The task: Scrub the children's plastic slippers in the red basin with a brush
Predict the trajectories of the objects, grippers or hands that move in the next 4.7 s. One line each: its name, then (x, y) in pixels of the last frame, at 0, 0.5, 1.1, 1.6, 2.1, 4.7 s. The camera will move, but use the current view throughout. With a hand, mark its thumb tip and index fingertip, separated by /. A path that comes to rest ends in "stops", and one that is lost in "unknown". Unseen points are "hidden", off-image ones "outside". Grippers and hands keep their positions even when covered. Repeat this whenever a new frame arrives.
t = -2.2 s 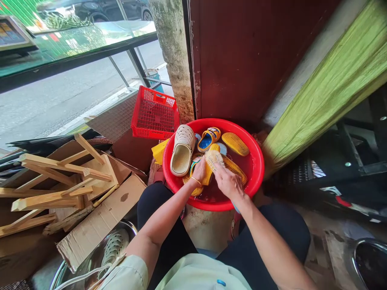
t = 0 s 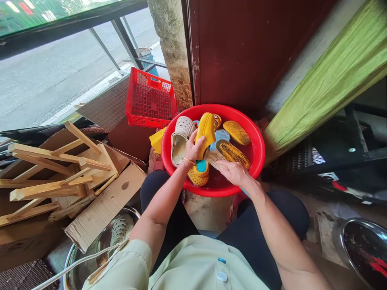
scrub brush with blue handle: (227, 171) (241, 167) (249, 163) (254, 162) (260, 161) (225, 168)
yellow slipper with green dinosaur: (205, 133) (208, 130) (184, 134) (220, 135) stops
yellow sandal with striped straps: (234, 155) (234, 155) (234, 155) (234, 155) (247, 151) (204, 139)
left hand: (205, 136)/(202, 129) (206, 137)/(201, 130) (177, 130)/(167, 120) (233, 162)/(241, 159) (232, 162)/(241, 145) (192, 131)/(197, 132)
right hand: (219, 168)/(213, 161) (234, 157)/(233, 148) (244, 153)/(245, 144) unknown

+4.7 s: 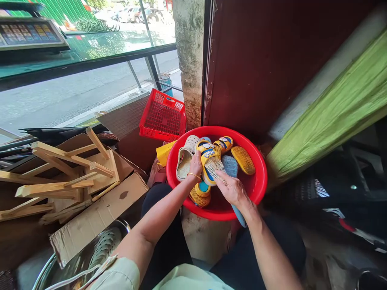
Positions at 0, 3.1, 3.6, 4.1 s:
scrub brush with blue handle: (227, 190) (249, 189) (235, 184) hidden
yellow sandal with striped straps: (209, 160) (227, 159) stops
light blue cartoon slipper: (229, 167) (223, 175) (215, 172) (212, 169)
left hand: (198, 150)/(203, 151) (222, 182)/(220, 173) (209, 165)/(217, 172) (204, 164)/(217, 169)
right hand: (217, 180)/(213, 172) (239, 182)/(237, 172) (235, 179)/(231, 169) unknown

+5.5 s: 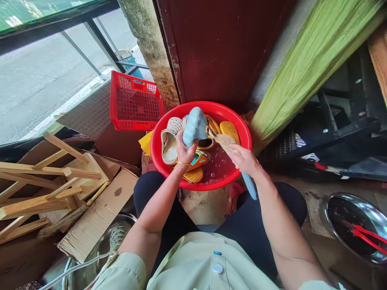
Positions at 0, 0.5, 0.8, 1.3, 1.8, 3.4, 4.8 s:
scrub brush with blue handle: (238, 163) (231, 158) (235, 152) (243, 153) (252, 151) (221, 161) (209, 168)
yellow slipper with green dinosaur: (206, 143) (206, 143) (206, 143) (206, 143) (206, 143) (203, 138) (176, 135)
light blue cartoon slipper: (195, 126) (183, 132) (177, 135) (175, 132) (182, 134) (198, 119) (198, 119)
right hand: (228, 154)/(226, 147) (222, 155)/(218, 147) (224, 148)/(226, 136) (232, 143)/(236, 134) (245, 139)/(246, 131) (213, 156)/(210, 146) (199, 160)/(196, 154)

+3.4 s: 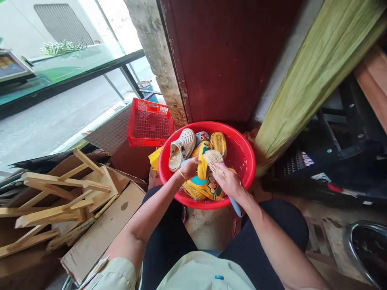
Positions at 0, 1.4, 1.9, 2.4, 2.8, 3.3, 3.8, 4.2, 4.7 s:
scrub brush with blue handle: (224, 179) (212, 185) (213, 183) (233, 178) (230, 175) (222, 191) (235, 178) (226, 176) (232, 176)
yellow slipper with green dinosaur: (203, 158) (187, 156) (192, 158) (186, 150) (181, 143) (177, 149) (175, 150) (177, 156) (180, 159)
left hand: (199, 164)/(205, 160) (181, 151)/(194, 150) (187, 153)/(197, 152) unknown
right hand: (216, 173)/(212, 164) (202, 177)/(199, 171) (199, 166)/(197, 163) (221, 171)/(220, 164) (219, 170)/(219, 163) (215, 190)/(212, 185) (224, 177)/(225, 173) (221, 180)/(218, 173) (225, 177)/(225, 174)

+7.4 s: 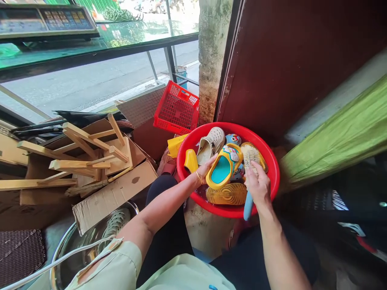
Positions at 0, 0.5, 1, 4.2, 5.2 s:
scrub brush with blue handle: (267, 183) (273, 193) (275, 196) hidden (283, 191)
light blue cartoon slipper: (238, 172) (238, 172) (241, 175) (226, 159) (232, 166)
yellow slipper with teal insole: (224, 166) (203, 148) (199, 154) stops
left hand: (218, 154)/(230, 162) (203, 142)/(198, 138) (225, 170)/(225, 165) (215, 153)/(210, 150) (225, 174)/(224, 164)

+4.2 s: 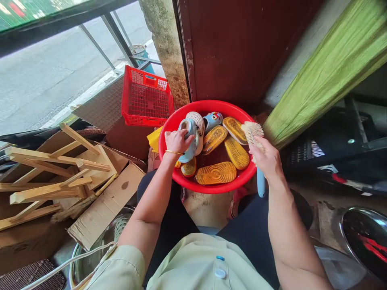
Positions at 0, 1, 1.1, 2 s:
scrub brush with blue handle: hidden (264, 155) (266, 157) (250, 155)
light blue cartoon slipper: (188, 139) (203, 145) (210, 153) (210, 153)
yellow slipper with ribbed sole: (214, 139) (214, 139) (219, 134) (216, 127)
left hand: (194, 136)/(188, 135) (212, 154)/(209, 145) (216, 156)/(220, 145) (220, 138)/(218, 133)

